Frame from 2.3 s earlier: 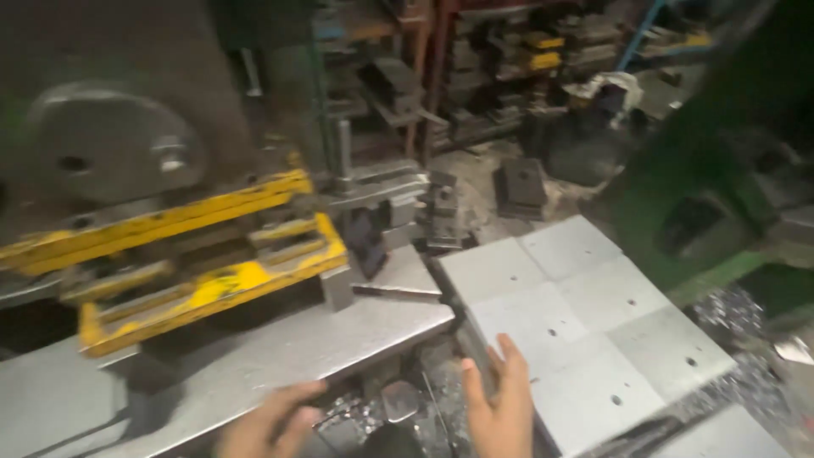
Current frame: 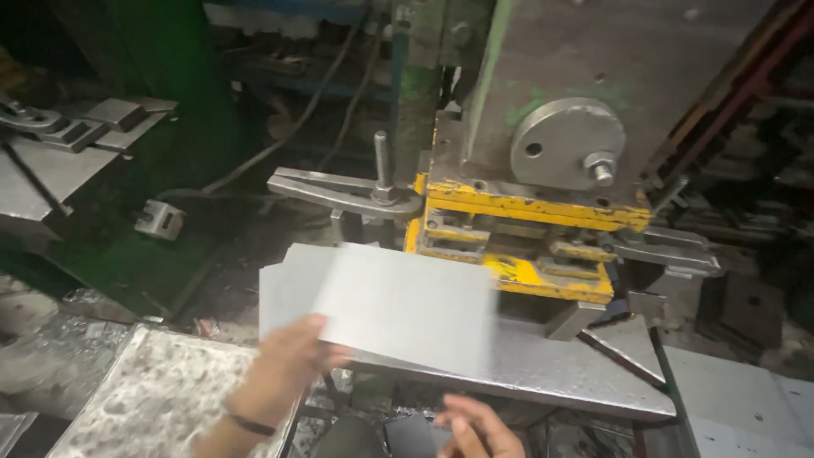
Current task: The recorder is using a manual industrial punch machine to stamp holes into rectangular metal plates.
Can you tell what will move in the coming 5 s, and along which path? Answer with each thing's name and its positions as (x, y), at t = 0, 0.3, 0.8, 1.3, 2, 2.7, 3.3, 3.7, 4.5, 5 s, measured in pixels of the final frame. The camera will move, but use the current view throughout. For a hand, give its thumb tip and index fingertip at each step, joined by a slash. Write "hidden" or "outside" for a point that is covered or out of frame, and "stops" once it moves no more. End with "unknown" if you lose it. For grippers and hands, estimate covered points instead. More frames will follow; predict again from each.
grey rectangular metal plate: (404, 309) (487, 280) (500, 252) (502, 278) (521, 316) (499, 256) (501, 254) (499, 254) (508, 280) (488, 351)
grey rectangular metal plate: (290, 295) (290, 295) (290, 295) (290, 295) (290, 295) (290, 295) (290, 295) (290, 295) (290, 295) (309, 304)
left hand: (314, 324)/(332, 324) (420, 290)/(437, 298) (378, 306)/(350, 270) (381, 322)/(350, 271) (446, 304)/(452, 313) (368, 290)/(349, 269) (384, 344)/(343, 277) (384, 344)/(341, 277) (383, 339)/(340, 276) (252, 318)/(236, 321)
right hand: (457, 412)/(451, 387) (498, 308)/(483, 314) (498, 247)/(492, 253) (509, 299)/(505, 307) (493, 382)/(476, 369) (496, 252)/(492, 255) (501, 247)/(488, 256) (499, 249)/(490, 257) (505, 308)/(495, 308) (489, 377)/(481, 384)

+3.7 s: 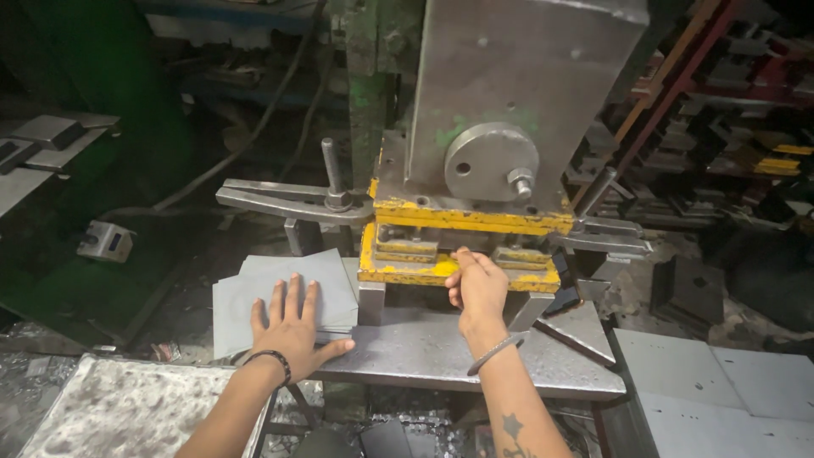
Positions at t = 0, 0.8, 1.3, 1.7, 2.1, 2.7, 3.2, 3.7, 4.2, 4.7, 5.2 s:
grey rectangular metal plate: (455, 253) (458, 276) (449, 348) (439, 347) (439, 347) (439, 347) (439, 347) (439, 347) (439, 347) hidden hidden
grey rectangular metal plate: (284, 303) (284, 303) (272, 310) (254, 328) (237, 310) (457, 277) (458, 256) (460, 254) (454, 255) (455, 341) (440, 348)
grey rectangular metal plate: hidden hidden hidden (285, 304) (285, 304) (285, 304) (285, 304) (285, 304) (285, 304) (285, 304) (340, 350)
left hand: (352, 347)/(308, 282) (351, 343)/(306, 282) (217, 328)/(201, 331) (204, 327)/(197, 344) (182, 314)/(192, 318) (350, 327)/(318, 280) (350, 367)/(317, 285) (349, 361)/(319, 283) (347, 361)/(318, 286) (339, 357)/(317, 289) (359, 290)/(342, 301)
right hand: (462, 249)/(454, 258) (467, 306)/(458, 306) (458, 375)/(451, 383) (443, 386)/(433, 410) (429, 405)/(420, 418) (469, 289)/(459, 289) (452, 251)/(448, 253) (460, 247)/(451, 258) (466, 243)/(464, 245) (467, 380)/(459, 381) (393, 395)/(378, 373)

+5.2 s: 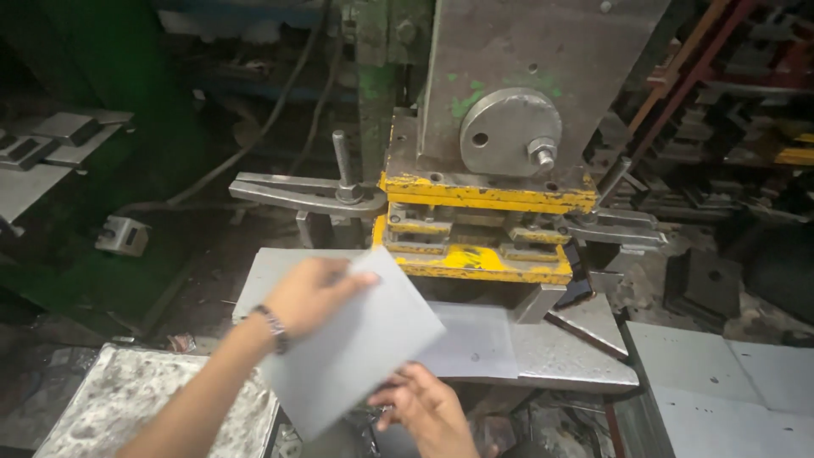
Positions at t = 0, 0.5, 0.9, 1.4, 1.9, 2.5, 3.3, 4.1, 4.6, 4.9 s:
grey rectangular metal plate: (350, 341) (473, 273) (469, 246) (467, 246) (468, 245) (468, 246) (448, 337) stops
grey rectangular metal plate: (277, 274) (277, 274) (277, 274) (277, 274) (277, 274) (277, 274) (338, 325) (457, 245) (461, 242) (461, 237)
left hand: (369, 282)/(352, 293) (352, 318)/(316, 268) (356, 331)/(313, 269) (356, 332)/(313, 270) (356, 331)/(312, 270) (356, 333)/(312, 272) (332, 283)/(312, 290) (348, 323)/(308, 271) stops
right hand: (402, 386)/(388, 364) (492, 281)/(484, 286) (469, 250)/(465, 256) (472, 239)/(465, 248) (472, 241)/(462, 251) (477, 239)/(474, 243) (400, 401)/(399, 382) (468, 264)/(459, 263) (466, 243)/(460, 243) (467, 239)/(460, 249)

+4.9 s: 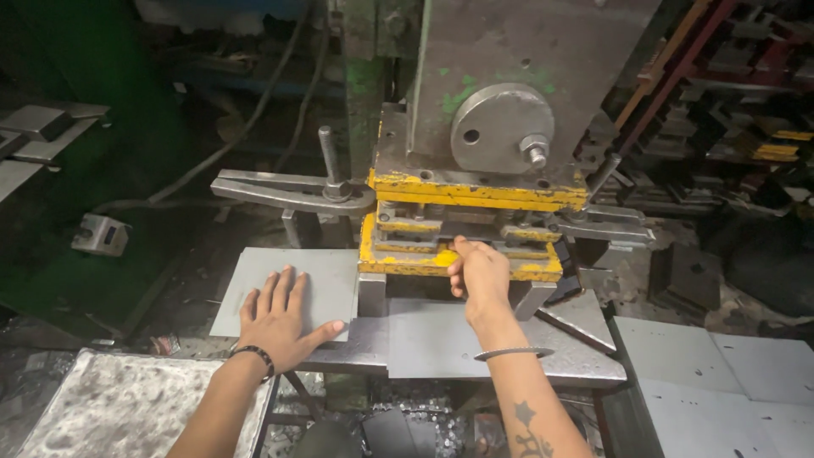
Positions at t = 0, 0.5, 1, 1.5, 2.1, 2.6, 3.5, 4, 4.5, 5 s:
grey rectangular metal plate: (458, 243) (462, 245) (462, 249) (443, 345) (443, 345) (443, 345) (443, 345) (443, 345) (443, 345) hidden
grey rectangular metal plate: (289, 293) (289, 293) (289, 293) (287, 314) (448, 322) (459, 245) (460, 242) (460, 240) (464, 283) (448, 343)
grey rectangular metal plate: hidden hidden hidden (296, 282) (296, 282) (296, 282) (296, 282) (296, 282) (296, 282) (277, 314)
left hand: (339, 327)/(297, 275) (340, 325)/(297, 272) (339, 330)/(296, 272) (293, 313)/(286, 271) (327, 285)/(307, 270) (340, 347)/(295, 272) (341, 346)/(295, 272) (340, 347)/(295, 272) (329, 348)/(295, 275) (277, 324)/(287, 298)
right hand: (459, 239)/(451, 249) (462, 248)/(457, 247) (468, 263)/(464, 271) (459, 378)/(446, 396) (455, 346)/(445, 345) (462, 251)/(454, 251) (463, 237)/(457, 246) (464, 221)/(466, 228) (475, 319)/(478, 332) (471, 386)/(459, 404)

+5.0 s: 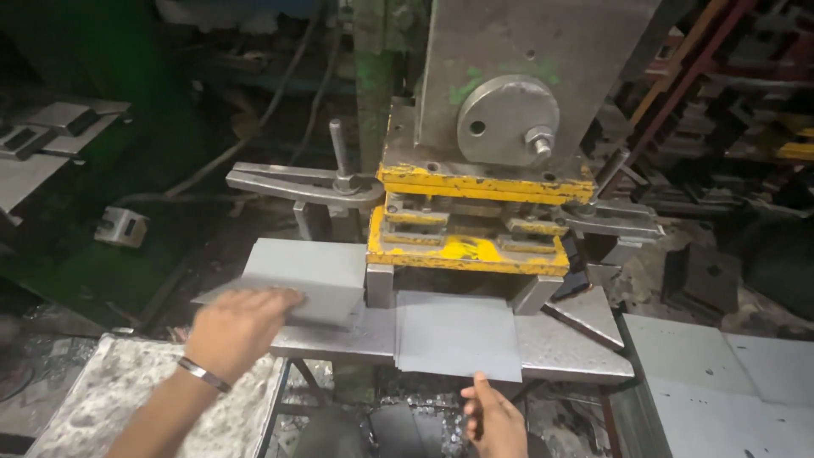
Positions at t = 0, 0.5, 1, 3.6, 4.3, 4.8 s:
grey rectangular metal plate: (282, 302) (296, 266) (276, 284) (294, 284) (286, 245) (277, 287)
left hand: (284, 314)/(294, 289) (302, 292)/(280, 272) (248, 297)/(266, 271) (332, 249)/(304, 213) (290, 261)/(306, 235) (304, 382)/(291, 290)
right hand: (477, 378)/(466, 396) (442, 386)/(431, 398) (430, 403)/(421, 413) unknown

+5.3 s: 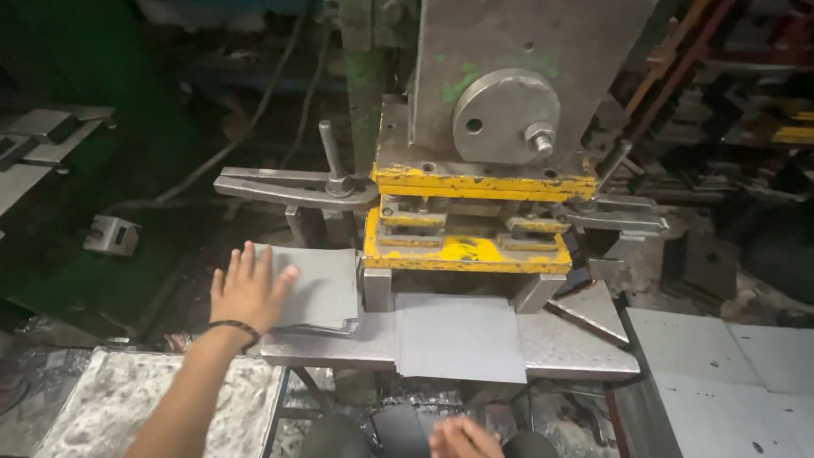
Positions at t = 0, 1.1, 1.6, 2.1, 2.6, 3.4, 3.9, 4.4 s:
grey rectangular metal plate: (293, 286) (297, 285) (295, 285) (253, 298) (470, 263) (479, 282) (476, 270) (468, 236)
left hand: (306, 282)/(274, 251) (323, 290)/(283, 257) (311, 293)/(274, 257) (171, 297)/(180, 307) (418, 284)/(423, 287) (403, 277)/(401, 248) (421, 265)/(431, 269) (341, 261)/(353, 272)
right hand: (449, 418)/(438, 420) (392, 337)/(381, 320) (395, 328)/(383, 315) (444, 385)/(431, 378) (492, 295)/(480, 296) (508, 319)/(492, 325) (490, 323)/(473, 318) (461, 234)/(458, 235)

